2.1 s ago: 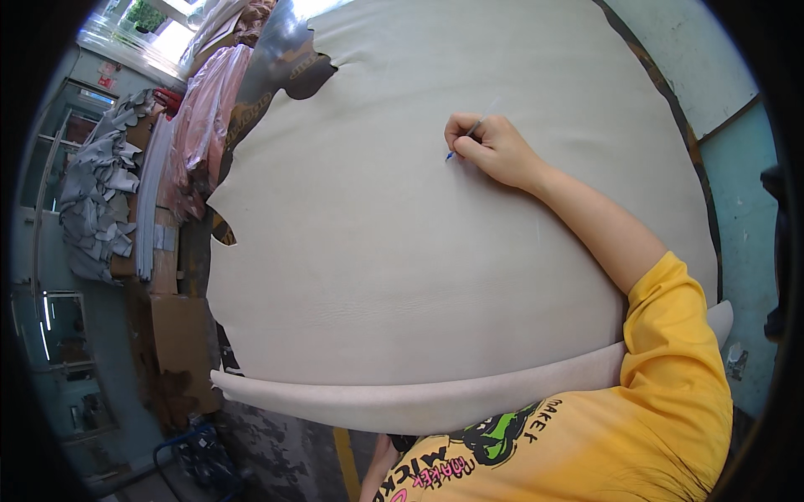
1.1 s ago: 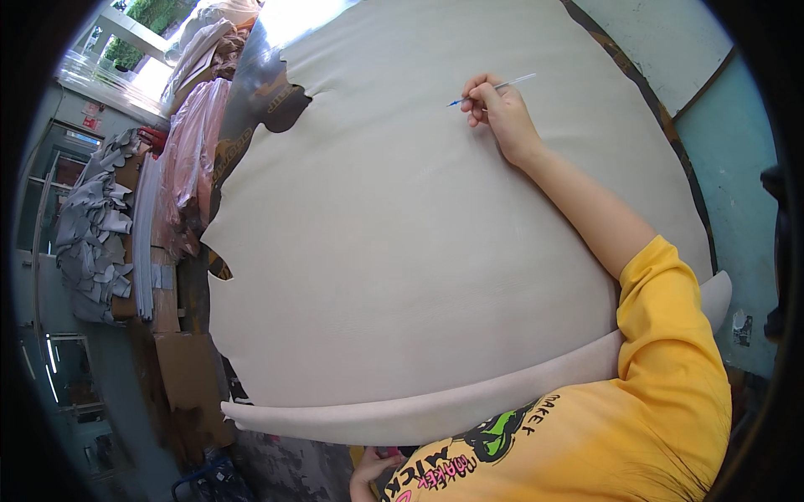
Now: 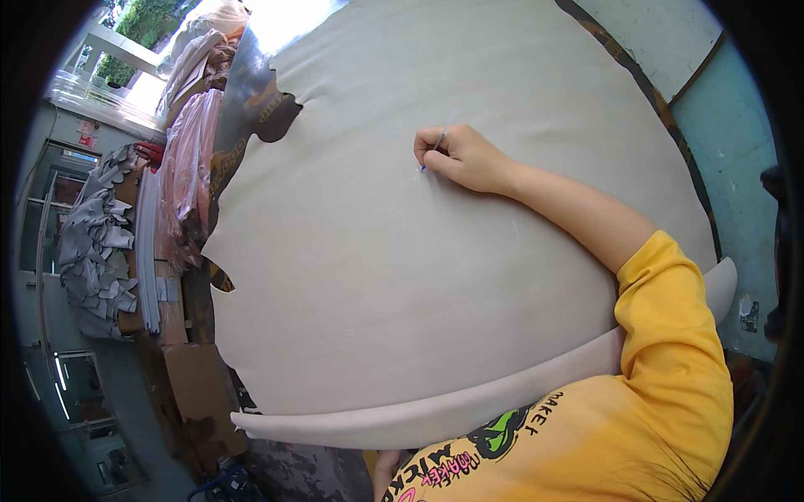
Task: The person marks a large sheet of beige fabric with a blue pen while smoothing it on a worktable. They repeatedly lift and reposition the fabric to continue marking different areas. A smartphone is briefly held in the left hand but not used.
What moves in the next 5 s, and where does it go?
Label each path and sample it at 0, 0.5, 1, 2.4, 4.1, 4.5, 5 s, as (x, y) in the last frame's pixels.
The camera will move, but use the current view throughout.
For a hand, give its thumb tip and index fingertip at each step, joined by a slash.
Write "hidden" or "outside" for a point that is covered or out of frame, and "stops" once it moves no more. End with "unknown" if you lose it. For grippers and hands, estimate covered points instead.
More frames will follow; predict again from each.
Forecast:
blue-tipped pen: (436, 146) (503, 80) (698, 160) (606, 83) (533, 81) stops
left hand: (395, 435)/(393, 431) (385, 426)/(386, 423) (357, 413)/(342, 392) stops
right hand: (428, 157)/(431, 163) (481, 84)/(470, 91) (683, 145)/(676, 145) (597, 81)/(598, 88) (522, 88)/(521, 97) stops

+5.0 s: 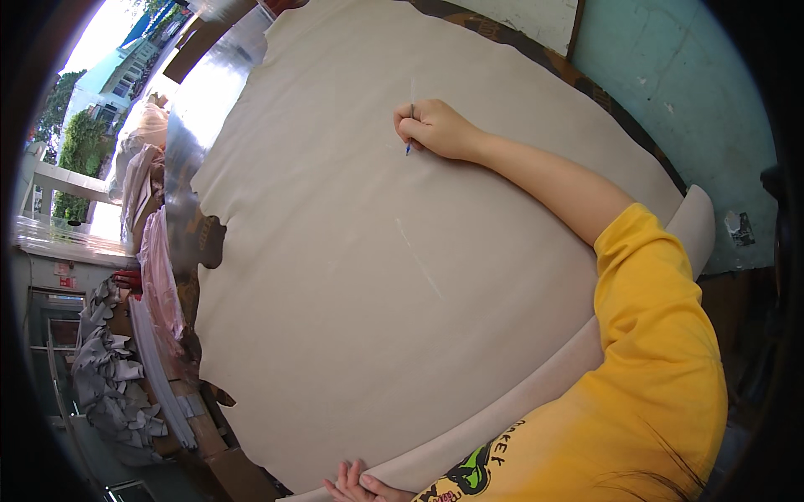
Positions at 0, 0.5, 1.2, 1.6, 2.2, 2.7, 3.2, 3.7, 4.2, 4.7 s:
blue-tipped pen: (411, 117) (404, 127) (403, 148) (408, 157) (414, 167) (428, 173) (431, 171) (367, 157) (369, 158) (380, 162)
right hand: (401, 130)/(407, 142) (396, 141)/(401, 145) (393, 165)/(393, 166) (398, 173)/(396, 176) (407, 189)/(406, 192) (416, 186)/(415, 190) (422, 193)/(422, 197) (362, 171)/(365, 176) (365, 174)/(367, 178) (372, 178)/(376, 183)

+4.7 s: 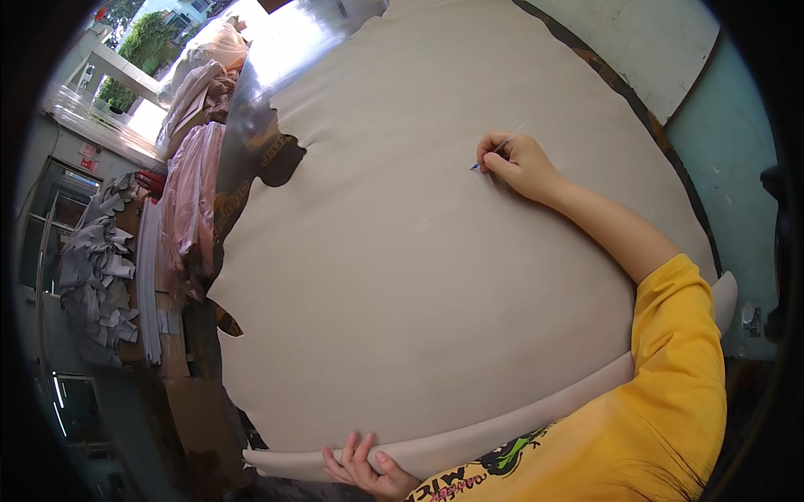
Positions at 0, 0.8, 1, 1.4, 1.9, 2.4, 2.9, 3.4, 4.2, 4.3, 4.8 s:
blue-tipped pen: (498, 148) (564, 75) (644, 125) (658, 152) (673, 174) (678, 168) (674, 164) (669, 170) (682, 170) (680, 163) (638, 119)
large beige fabric sheet: (457, 222) (457, 222) (457, 222) (457, 222) (478, 223) (486, 219) (508, 218) (517, 216) (538, 215) (542, 213) (553, 194)
left hand: (379, 451)/(370, 435) (373, 450)/(366, 433) (373, 450)/(365, 431) (367, 448)/(359, 431) (363, 447)/(356, 430) (356, 443)/(350, 425) (353, 449)/(350, 429) (351, 444)/(352, 427) (344, 442)/(341, 425) (348, 443)/(347, 426) (356, 445)/(352, 428)
right hand: (486, 159)/(485, 165) (549, 76)/(538, 81) (629, 121)/(617, 126) (646, 148)/(637, 150) (660, 180)/(656, 185) (664, 168)/(664, 175) (665, 166)/(661, 167) (656, 177)/(652, 178) (674, 170)/(671, 174) (671, 161)/(664, 163) (634, 123)/(629, 128)

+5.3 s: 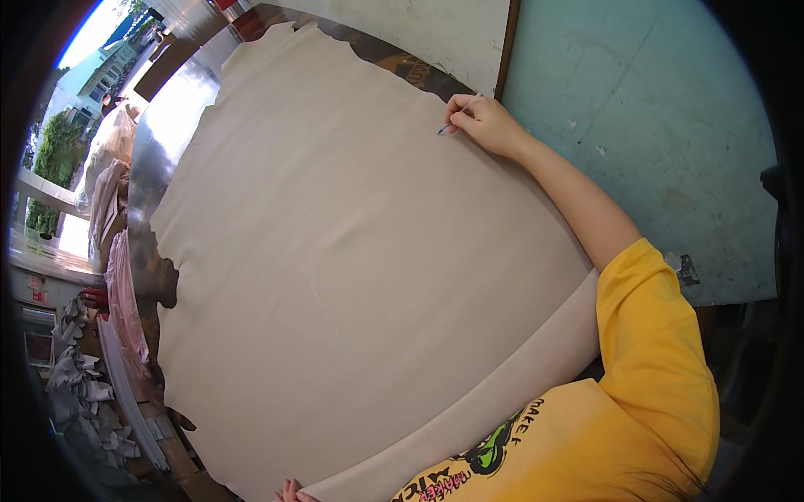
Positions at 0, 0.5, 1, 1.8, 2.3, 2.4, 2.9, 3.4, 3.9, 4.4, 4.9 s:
blue-tipped pen: (460, 114) (470, 129) (449, 112) (456, 121) (502, 117) (517, 115) (506, 129) (507, 132) (501, 134) (496, 136) (484, 139)
right hand: (454, 115)/(456, 125) (461, 133)/(466, 143) (442, 118)/(443, 126) (452, 124)/(453, 133) (494, 119)/(496, 128) (505, 118)/(504, 128) (501, 133)/(498, 140) (498, 136)/(495, 143) (494, 137)/(492, 141) (487, 142)/(483, 146) (479, 145)/(477, 154)

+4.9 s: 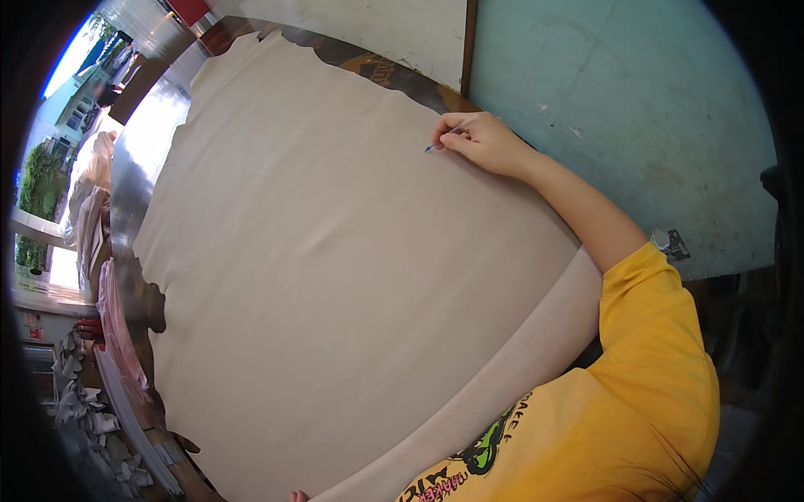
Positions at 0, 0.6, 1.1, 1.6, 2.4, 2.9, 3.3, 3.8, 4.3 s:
blue-tipped pen: (452, 132) (443, 138) (524, 131) (524, 144) (533, 158) (538, 176) (543, 183) (541, 181) (543, 175)
right hand: (448, 138)/(447, 148) (436, 146)/(435, 153) (514, 131)/(508, 141) (519, 149)/(515, 154) (528, 163)/(522, 166) (532, 179)/(525, 182) (533, 183)/(527, 188) stops

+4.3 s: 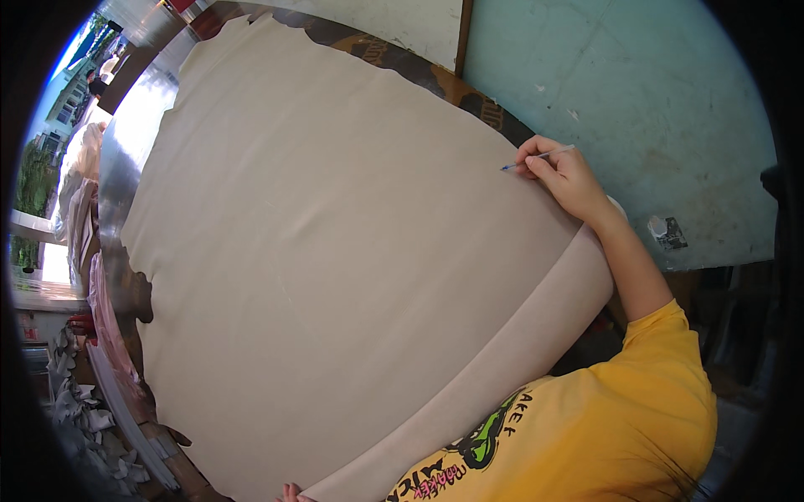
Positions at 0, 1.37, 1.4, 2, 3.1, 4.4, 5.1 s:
blue-tipped pen: (539, 157) (600, 161) (599, 164) (590, 159) (505, 339) (544, 381) (412, 280)
large beige fabric sheet: (333, 245) (363, 245) (364, 245) (346, 266) (303, 295) (302, 335) (249, 222)
left hand: (299, 496)/(292, 484) (284, 493)/(282, 484) (285, 492)/(283, 484) (291, 488)/(287, 479) (334, 458)/(339, 439) outside (254, 440)/(240, 420)
right hand: (531, 161)/(526, 169) (588, 160)/(578, 167) (589, 161)/(579, 168) (580, 152)/(565, 151) (498, 340)/(481, 328) (523, 399)/(514, 389) (424, 284)/(398, 282)

